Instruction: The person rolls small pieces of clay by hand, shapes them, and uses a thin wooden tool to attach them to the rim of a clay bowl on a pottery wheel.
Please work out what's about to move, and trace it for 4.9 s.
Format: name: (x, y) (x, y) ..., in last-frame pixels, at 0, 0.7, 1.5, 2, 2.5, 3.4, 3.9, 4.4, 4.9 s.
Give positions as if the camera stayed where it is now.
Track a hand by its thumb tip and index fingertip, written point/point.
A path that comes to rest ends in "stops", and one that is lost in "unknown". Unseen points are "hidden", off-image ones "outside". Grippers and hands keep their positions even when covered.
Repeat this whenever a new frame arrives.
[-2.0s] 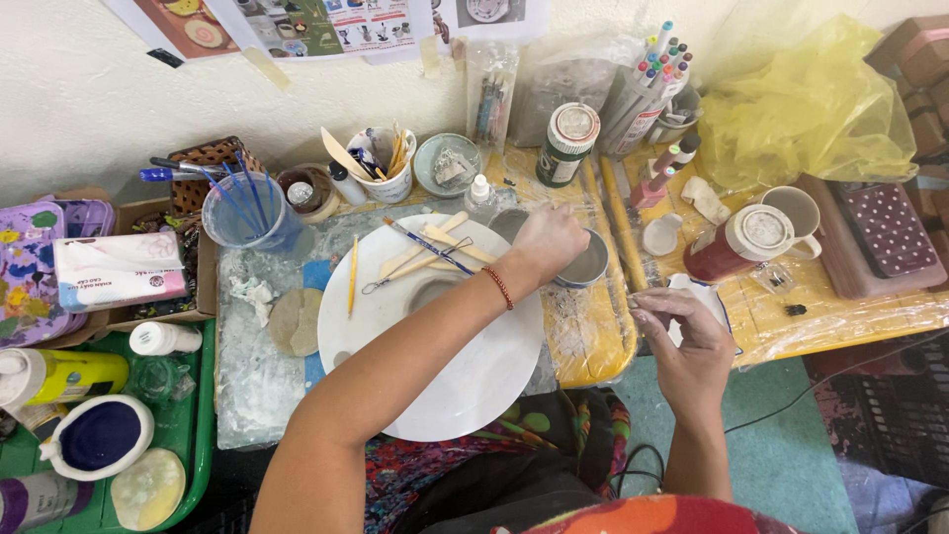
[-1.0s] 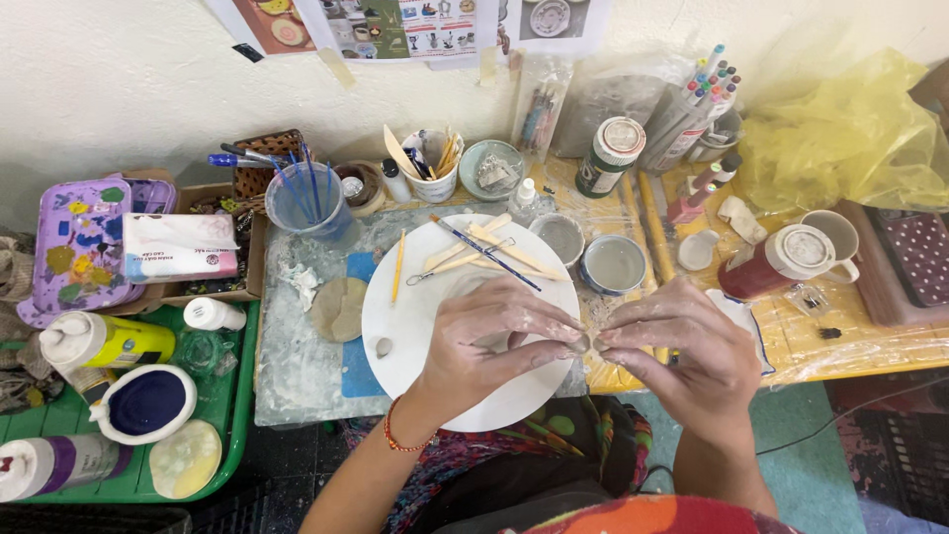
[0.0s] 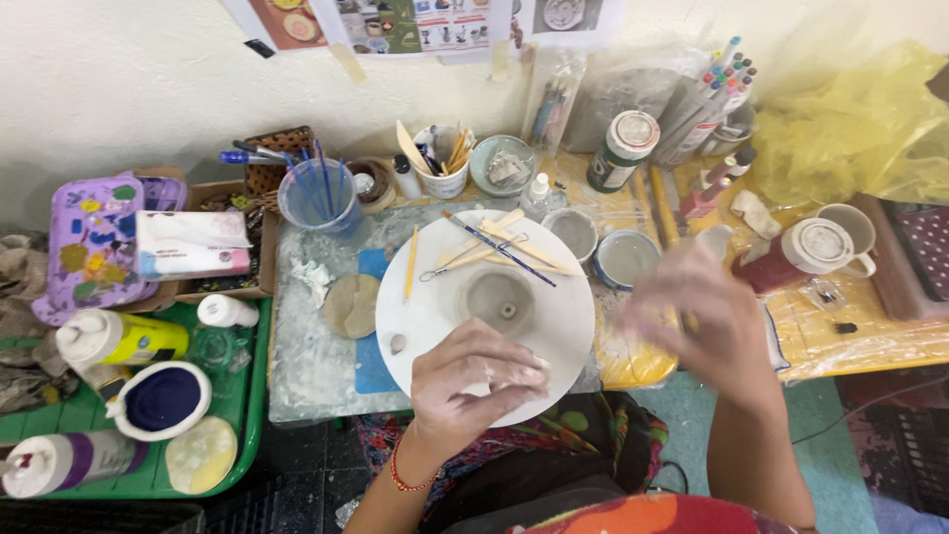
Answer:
small grey clay piece: (540, 380) (547, 407) (538, 423) (521, 430) (328, 369) (354, 200) (353, 188) (287, 171) (368, 177)
thin yellow wooden tool: (411, 266) (411, 266) (411, 266) (411, 266) (411, 266) (411, 266) (411, 266) (428, 216) (445, 165)
left hand: (542, 396)/(526, 376) (536, 424)/(523, 407) (531, 435)/(520, 429) (509, 442)/(503, 441) (332, 366)/(324, 364) (359, 217)/(342, 194) (366, 204)/(338, 183) (292, 187)/(279, 163) (383, 205)/(354, 172)
right hand: (621, 325)/(625, 308) (574, 432)/(566, 395) (568, 449)/(554, 402) (564, 462)/(543, 402) (496, 317)/(484, 286) (432, 246)/(428, 237) (451, 272)/(423, 247) (427, 202)/(417, 194) (454, 163)/(445, 163)

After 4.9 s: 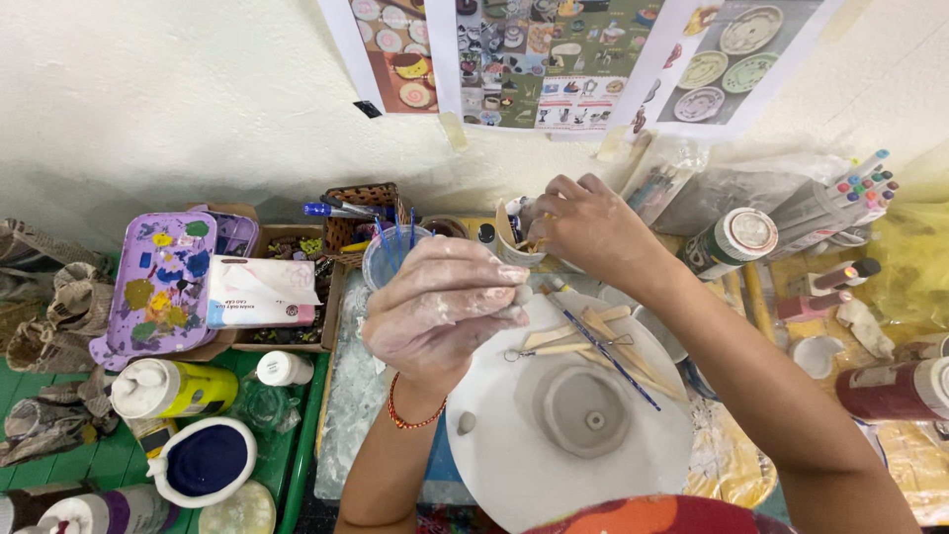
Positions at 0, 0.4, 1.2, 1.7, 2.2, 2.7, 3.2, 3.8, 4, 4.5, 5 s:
small grey clay piece: (519, 298) (510, 297) (606, 355) (601, 376) (565, 395) (568, 382) (554, 395) (539, 405) (555, 411) (585, 396) (583, 428)
thin yellow wooden tool: (537, 242) (600, 227) (705, 311) (755, 351) (737, 361) (796, 378) (667, 404) (700, 396) (754, 320) (735, 299) (718, 292)
left hand: (530, 330)/(506, 293) (529, 320)/(498, 293) (600, 383)/(590, 353) (600, 405)/(589, 380) (583, 399)/(555, 390) (582, 398)/(557, 377) (528, 414)/(525, 379) (529, 435)/(526, 392) (539, 439)/(543, 395) (581, 431)/(570, 402) (587, 450)/(567, 421)
right hand: (552, 244)/(541, 243) (673, 203)/(672, 203) (762, 364)/(747, 339) (758, 367)/(779, 355) (742, 370)/(764, 367) (776, 381)/(778, 367) (689, 418)/(689, 386) (733, 409)/(717, 386) (641, 388)/(701, 388) (648, 417)/(726, 391) (665, 439)/(738, 366)

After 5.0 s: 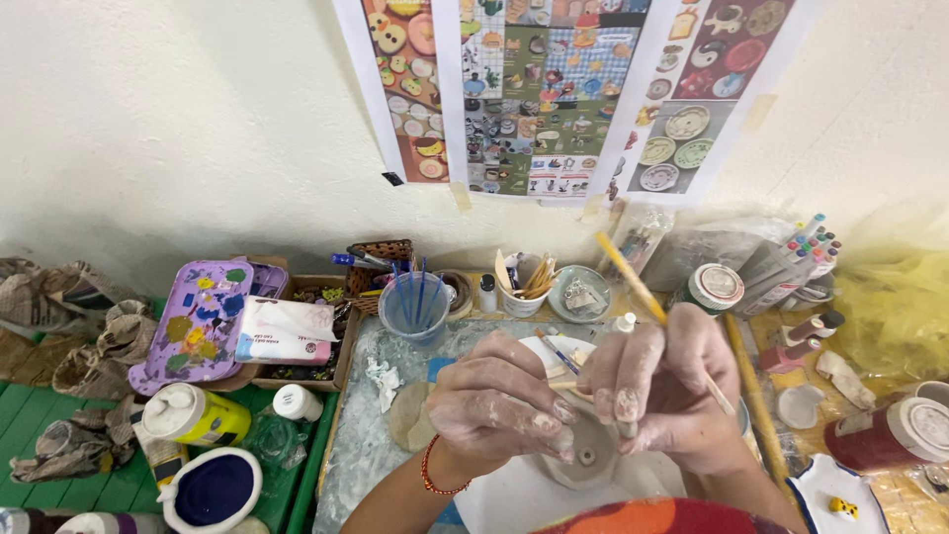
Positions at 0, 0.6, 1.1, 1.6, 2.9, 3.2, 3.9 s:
small grey clay piece: (564, 439) (591, 448) (590, 448) (589, 449) (570, 424) (548, 415) (550, 427)
thin yellow wooden tool: (664, 322) (671, 340) (701, 358) (706, 368) (715, 393) (683, 423) (618, 454)
left hand: (567, 459)/(550, 432) (574, 463)/(574, 441) (570, 459)/(572, 437) (569, 454)/(570, 438) (563, 447)/(544, 423) (543, 437)/(526, 416) (543, 450)/(526, 428)
right hand: (627, 441)/(686, 384) (620, 473)/(698, 421) (621, 460)/(716, 431) (616, 456)/(711, 439) (812, 440)/(717, 381) (698, 442)/(677, 426) (632, 479)/(651, 444)

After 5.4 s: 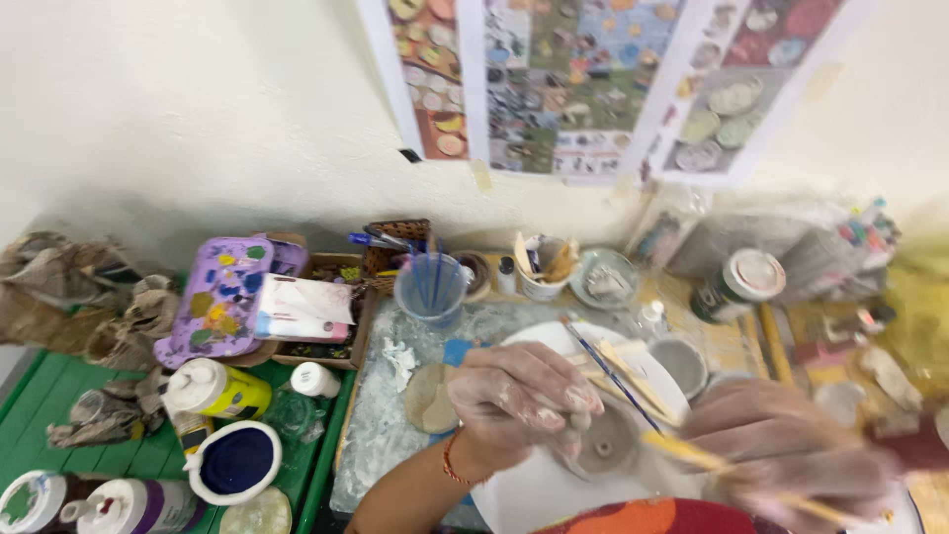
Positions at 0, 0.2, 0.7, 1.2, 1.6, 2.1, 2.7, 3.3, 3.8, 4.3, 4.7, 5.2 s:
small grey clay piece: (574, 424) (584, 402) (590, 400) (565, 407) (549, 424) (546, 429) (540, 438) (532, 437) stops
thin yellow wooden tool: (749, 481) (784, 420) (786, 406) (762, 432) (605, 459) (583, 463) (583, 469) (564, 468) (566, 462) stops
left hand: (576, 451)/(553, 429) (587, 425)/(565, 402) (596, 427)/(575, 401) (561, 432)/(552, 403) (550, 448)/(529, 423) (559, 453)/(530, 435) (541, 463)/(519, 444) (542, 477)/(510, 442) (529, 466)/(515, 438) (532, 462)/(515, 445) (520, 457)/(510, 437) (524, 473)/(513, 438)
right hand: (739, 501)/(774, 470) (776, 427)/(800, 415) (763, 407)/(787, 411) (739, 423)/(752, 404) (664, 477)/(609, 445) (586, 471)/(578, 433) (587, 484)/(580, 444) (556, 481)/(565, 443) (557, 469)/(566, 435) (546, 456)/(548, 436) (549, 466)/(553, 441) (549, 463)/(551, 438)

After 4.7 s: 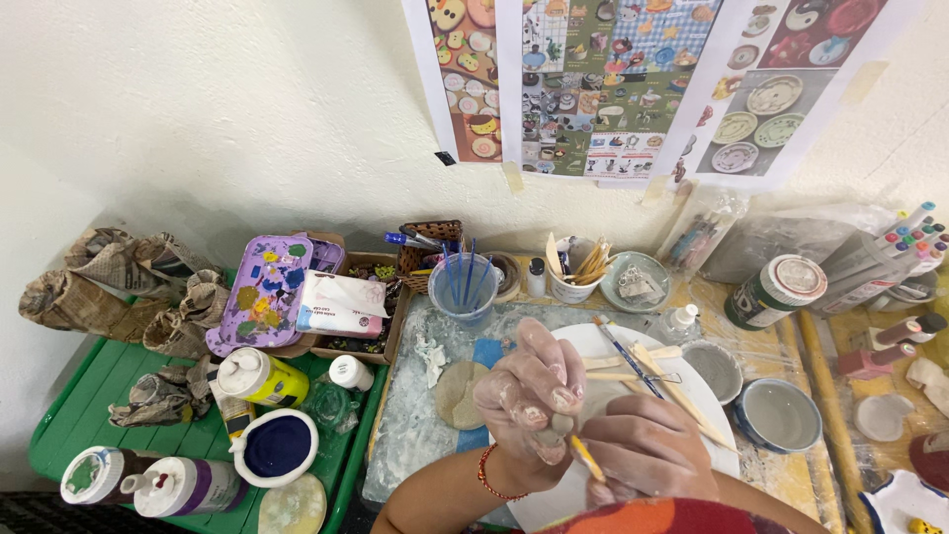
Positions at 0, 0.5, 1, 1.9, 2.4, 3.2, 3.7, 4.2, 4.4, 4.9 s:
small grey clay piece: (559, 427) (560, 434) (563, 437) (578, 452) (580, 457) (581, 455) (570, 448) (558, 422) stops
thin yellow wooden tool: (592, 463) (590, 460) (591, 464) (622, 479) (631, 485) (617, 481) (621, 485) (635, 474) (647, 471) (659, 454)
left hand: (551, 452)/(541, 432) (554, 468)/(544, 433) (561, 474)/(545, 442) (565, 485)/(554, 453) (569, 493)/(557, 456) (575, 495)/(557, 458) (560, 453)/(547, 446) (536, 430)/(550, 412) (536, 433)/(549, 415) (534, 429)/(554, 404)
right hand: (579, 465)/(583, 439) (578, 462)/(581, 437) (580, 475)/(582, 444) (667, 516)/(660, 478) (710, 513)/(667, 478) (640, 508)/(662, 478) (649, 516)/(664, 480) (661, 501)/(670, 473) (660, 489)/(674, 464) (639, 462)/(665, 441)

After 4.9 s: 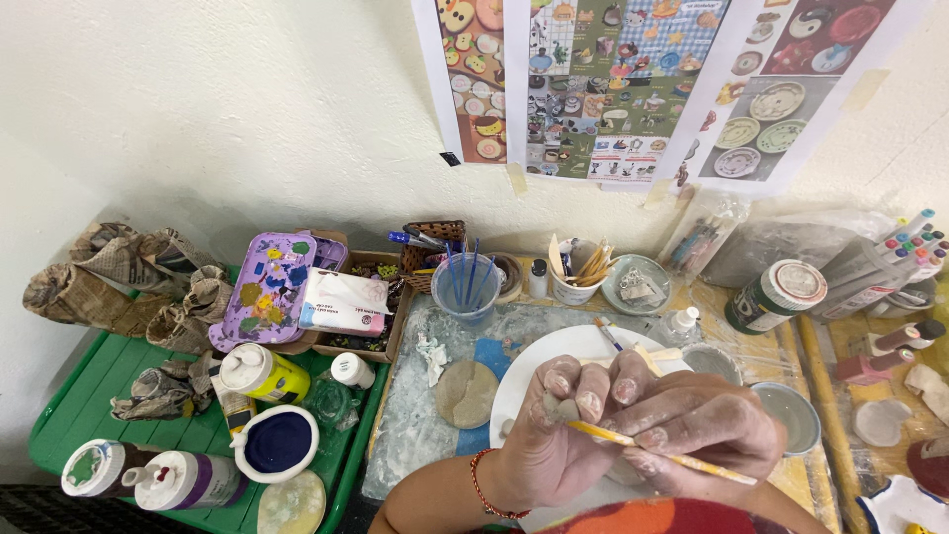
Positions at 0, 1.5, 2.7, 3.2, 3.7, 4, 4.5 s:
small grey clay piece: (564, 409) (562, 400) (581, 433) (581, 432) (589, 427) stops
thin yellow wooden tool: (660, 451) (612, 454) (646, 471) (635, 470) (638, 462) stops
left hand: (538, 422)/(558, 398) (543, 412)/(557, 382) (584, 446)/(568, 402) (593, 436)/(581, 420) (598, 442)/(587, 418) (597, 428)/(586, 410) (600, 432)/(586, 412)
right hand: (640, 459)/(667, 438) (613, 469)/(619, 429) (716, 515)/(688, 474) (711, 530)/(682, 474) (718, 528)/(691, 474) stops

